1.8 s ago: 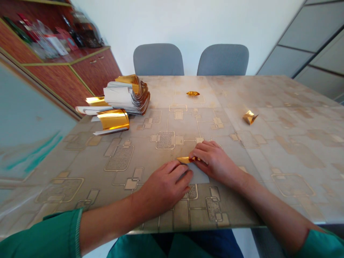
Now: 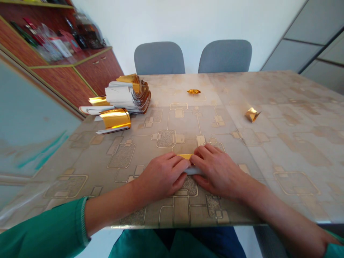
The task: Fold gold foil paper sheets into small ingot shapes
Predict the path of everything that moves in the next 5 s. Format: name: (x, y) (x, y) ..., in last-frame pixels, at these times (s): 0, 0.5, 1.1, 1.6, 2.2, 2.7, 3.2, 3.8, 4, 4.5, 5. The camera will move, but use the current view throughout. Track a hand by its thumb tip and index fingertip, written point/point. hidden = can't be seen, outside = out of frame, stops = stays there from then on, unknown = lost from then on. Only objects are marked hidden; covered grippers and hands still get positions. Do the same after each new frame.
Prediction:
gold foil paper sheet with white back: (190, 164) (190, 165) (191, 160) (190, 158) (190, 156) (190, 156) (190, 155) (191, 155) (190, 158) stops
left hand: (185, 171)/(187, 169) (182, 172)/(186, 171) (189, 175)/(186, 170) (182, 173)/(188, 166) (179, 173)/(187, 167) (178, 174)/(188, 165) (178, 173)/(188, 166) (178, 171)/(187, 165) (178, 169)/(186, 163) (181, 165)/(185, 153) (179, 163)/(183, 153)
right hand: (195, 173)/(195, 169) (197, 170)/(195, 168) (195, 161)/(196, 161) (197, 161)/(195, 161) (194, 170)/(194, 170) (195, 170)/(196, 170) (195, 167)/(196, 170) (194, 168)/(195, 169) (193, 174)/(191, 166) (195, 162)/(191, 162) (194, 163)/(186, 157)

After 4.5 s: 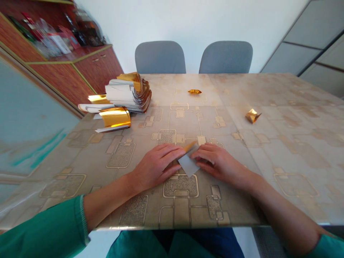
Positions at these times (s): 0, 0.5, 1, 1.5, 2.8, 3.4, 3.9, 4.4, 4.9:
gold foil paper sheet with white back: (189, 159) (189, 158) (190, 158) (190, 158) (187, 158) (187, 155) stops
left hand: (182, 165)/(186, 153) (180, 163)/(184, 154) (181, 168)/(188, 163) (179, 166)/(186, 165) (181, 159)/(185, 149) (177, 150)/(180, 141) (177, 146)/(182, 138) (184, 176)/(184, 166) (178, 149)/(179, 134)
right hand: (196, 162)/(192, 162) (195, 164)/(187, 158) (194, 177)/(192, 170) (190, 175)/(189, 167) (191, 177)/(188, 165) (192, 177)/(187, 165) (193, 172)/(186, 166) (191, 177)/(187, 164) (191, 175)/(187, 165)

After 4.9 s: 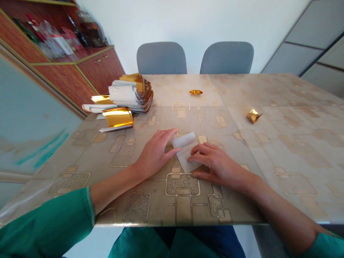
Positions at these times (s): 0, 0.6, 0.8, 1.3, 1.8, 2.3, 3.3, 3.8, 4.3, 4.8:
gold foil paper sheet with white back: (188, 152) (190, 155) (191, 158) (191, 159) (189, 159) (189, 158) (188, 158) (183, 156) (183, 153) (182, 152)
left hand: (180, 148)/(181, 133) (181, 149)/(187, 140) (182, 150)/(188, 144) (180, 154)/(183, 155) (175, 155)/(180, 156) (182, 169)/(187, 159) (177, 157)/(180, 157) (174, 150)/(176, 145) (178, 167)/(181, 165) (182, 172)/(181, 166)
right hand: (192, 174)/(188, 164) (200, 152)/(190, 137) (199, 146)/(193, 141) (198, 145)/(196, 149) (196, 149)/(196, 152) (196, 148)/(194, 151) (199, 150)/(193, 151) (193, 159)/(188, 159) (189, 163)/(186, 162) (185, 175)/(189, 166)

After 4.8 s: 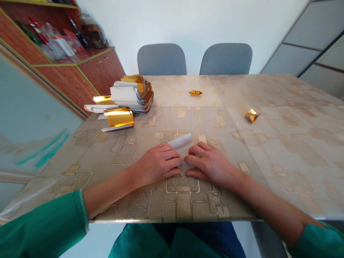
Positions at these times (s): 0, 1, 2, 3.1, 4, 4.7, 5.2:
gold foil paper sheet with white back: (182, 150) (183, 149) (183, 150) (183, 153) (185, 158) (185, 155) (185, 152)
left hand: (182, 171)/(181, 165) (173, 151)/(177, 144) (174, 147)/(179, 138) (175, 147)/(180, 139) (176, 151)/(180, 151) (179, 164)/(184, 161) (179, 163)/(185, 159)
right hand: (185, 173)/(189, 164) (188, 165)/(190, 165) (186, 169)/(189, 165) (188, 170)/(189, 166) (192, 156)/(183, 146) (189, 161)/(188, 157) (189, 163)/(188, 160)

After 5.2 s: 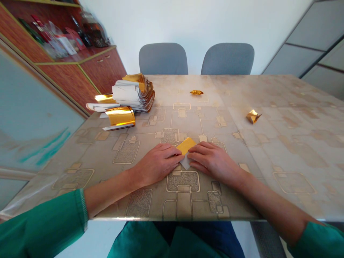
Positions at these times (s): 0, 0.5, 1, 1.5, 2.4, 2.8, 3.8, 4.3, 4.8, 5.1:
left hand: (180, 163)/(186, 158) (179, 160)/(186, 159) (181, 165)/(186, 164) (184, 185)/(189, 170) (184, 199)/(191, 171) (184, 200)/(191, 172) (185, 200)/(190, 172) (189, 195)/(187, 167) (179, 170)/(185, 168) (180, 168)/(181, 166)
right hand: (190, 163)/(189, 160) (186, 161)/(189, 158) (192, 165)/(190, 165) (196, 172)/(195, 171) (192, 165)/(197, 166) (192, 163)/(197, 166) (199, 170)/(203, 172) (197, 165)/(195, 167) (190, 164)/(187, 166) (187, 165)/(188, 165)

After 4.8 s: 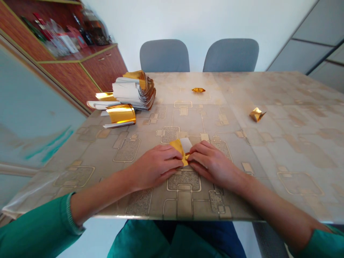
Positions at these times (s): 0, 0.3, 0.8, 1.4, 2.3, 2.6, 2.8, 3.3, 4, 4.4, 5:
left hand: (180, 168)/(186, 167) (181, 167)/(181, 165) (184, 167)/(185, 166) (185, 163)/(184, 164) (183, 159)/(179, 160) (183, 159)/(178, 160) (183, 159)/(178, 160) (178, 158)/(177, 159) (180, 172)/(186, 165) (179, 173)/(184, 166) (182, 171)/(184, 161)
right hand: (190, 163)/(187, 165) (188, 164)/(188, 164) (187, 169)/(189, 164) (188, 168)/(189, 165) (189, 160)/(192, 164) (188, 160)/(192, 162) (187, 160)/(191, 161) (188, 161)/(189, 160) (191, 167)/(189, 163) (197, 172)/(188, 170) (197, 172)/(188, 169)

